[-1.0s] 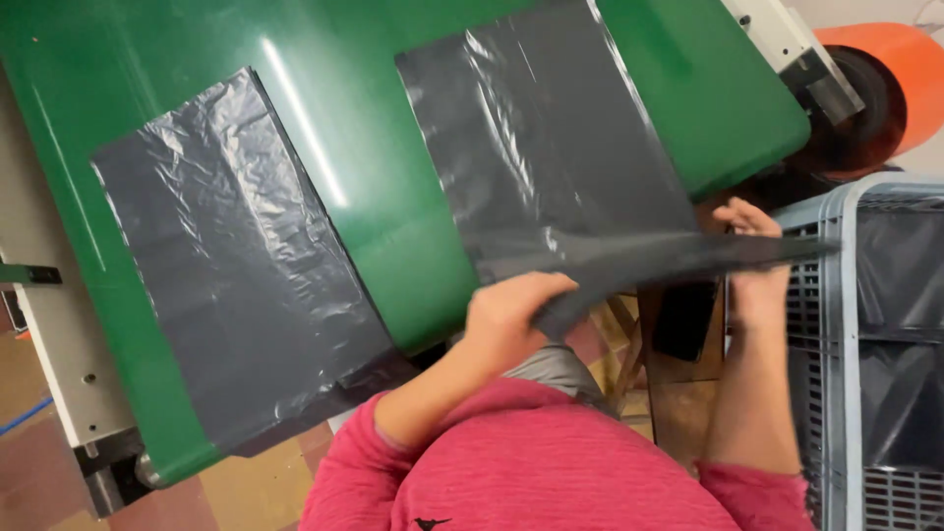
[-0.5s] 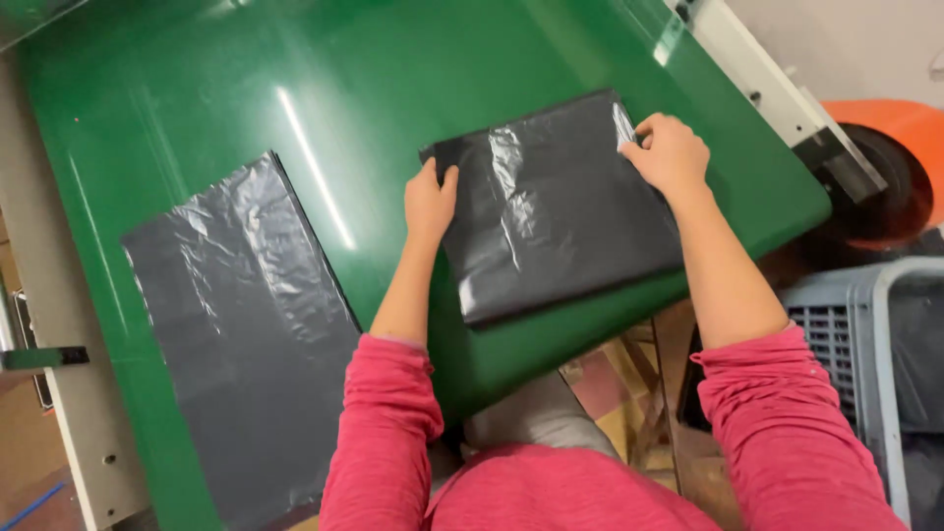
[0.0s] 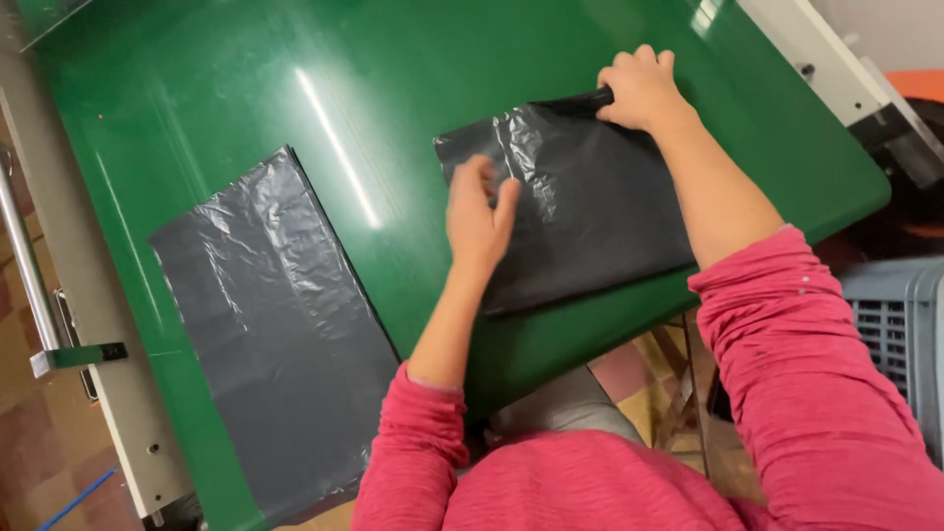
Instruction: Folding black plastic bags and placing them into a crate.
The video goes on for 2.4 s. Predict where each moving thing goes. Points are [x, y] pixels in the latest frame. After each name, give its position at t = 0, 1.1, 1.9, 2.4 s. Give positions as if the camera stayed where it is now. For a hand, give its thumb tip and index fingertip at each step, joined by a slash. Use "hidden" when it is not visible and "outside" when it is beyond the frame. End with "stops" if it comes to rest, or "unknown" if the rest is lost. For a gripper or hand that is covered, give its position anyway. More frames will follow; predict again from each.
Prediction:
black plastic bag: [575, 207] [643, 243] [635, 287] [665, 338]
left hand: [503, 178]/[486, 163] [585, 292]/[553, 225] [595, 253]/[569, 251] [520, 441]/[483, 395]
right hand: [603, 124]/[608, 95] [657, 230]/[698, 175] [668, 293]/[642, 278] [536, 418]/[542, 397]

